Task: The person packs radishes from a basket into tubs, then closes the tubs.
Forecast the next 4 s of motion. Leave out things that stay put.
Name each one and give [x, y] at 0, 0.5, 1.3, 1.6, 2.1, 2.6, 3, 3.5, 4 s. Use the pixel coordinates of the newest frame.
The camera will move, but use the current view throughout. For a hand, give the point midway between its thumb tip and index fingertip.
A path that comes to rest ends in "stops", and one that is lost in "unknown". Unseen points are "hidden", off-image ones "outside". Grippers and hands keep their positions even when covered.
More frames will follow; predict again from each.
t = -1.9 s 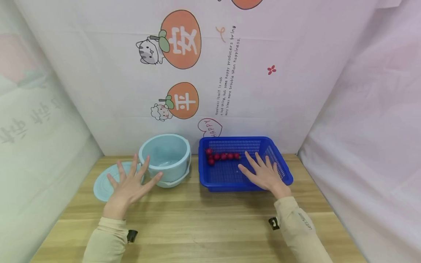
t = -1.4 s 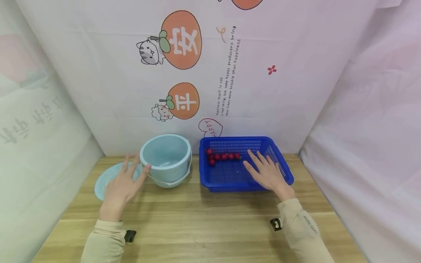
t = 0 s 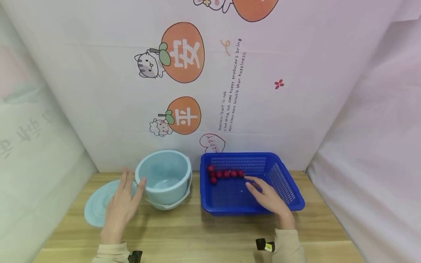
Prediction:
right hand: [250, 180] [250, 181] [242, 185] [243, 185] [242, 185] [242, 185] [235, 179] [224, 171] [220, 163]

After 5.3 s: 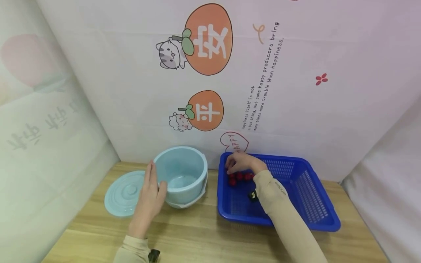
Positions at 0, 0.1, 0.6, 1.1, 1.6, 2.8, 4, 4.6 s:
red radish: hidden hidden hidden hidden [228, 168] [227, 142] [189, 153] [185, 157]
right hand: [231, 171] [231, 170] [234, 173] [233, 175] [231, 174] [230, 144] [192, 154] [190, 159]

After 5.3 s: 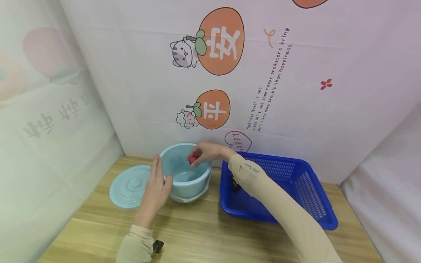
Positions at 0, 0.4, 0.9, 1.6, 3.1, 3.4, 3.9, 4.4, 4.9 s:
red radish: [191, 159] [187, 175] stops
right hand: [195, 164] [192, 160] [191, 162] [194, 159] [252, 149] [248, 155] [239, 169] [235, 176] [235, 177]

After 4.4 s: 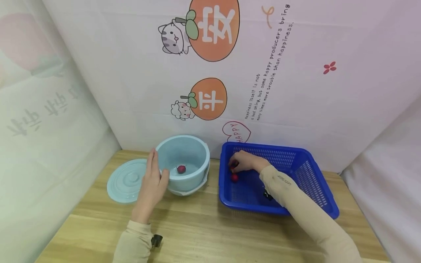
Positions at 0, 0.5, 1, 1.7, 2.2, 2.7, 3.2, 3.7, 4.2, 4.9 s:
red radish: [234, 165] [233, 164] [233, 164] [233, 144] [246, 132] [238, 133] [214, 135] [192, 139] [189, 144] [188, 146]
right hand: [234, 169] [234, 169] [234, 169] [237, 143] [250, 130] [243, 131] [219, 134] [197, 138] [193, 143] [192, 145]

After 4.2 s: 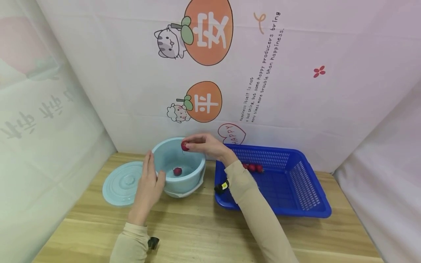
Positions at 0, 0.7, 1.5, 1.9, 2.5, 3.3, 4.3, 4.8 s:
red radish: [185, 145] [184, 148] [184, 160] [184, 161] hidden hidden [167, 176] [167, 176]
right hand: [189, 145] [188, 147] [186, 161] [187, 162] [182, 160] [187, 154] [194, 149] [224, 145]

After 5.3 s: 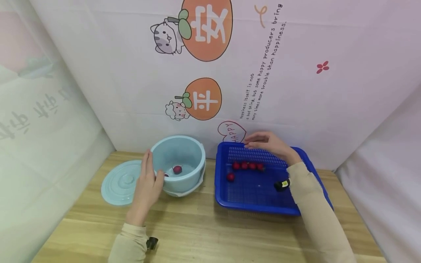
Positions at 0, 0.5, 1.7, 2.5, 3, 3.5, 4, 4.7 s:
red radish: [237, 166] [237, 166] [234, 166] [234, 167] [231, 162] [237, 143] [252, 133] [242, 138]
right hand: [251, 142] [247, 145] [236, 170] [236, 169] [233, 165] [238, 146] [253, 134] [244, 139]

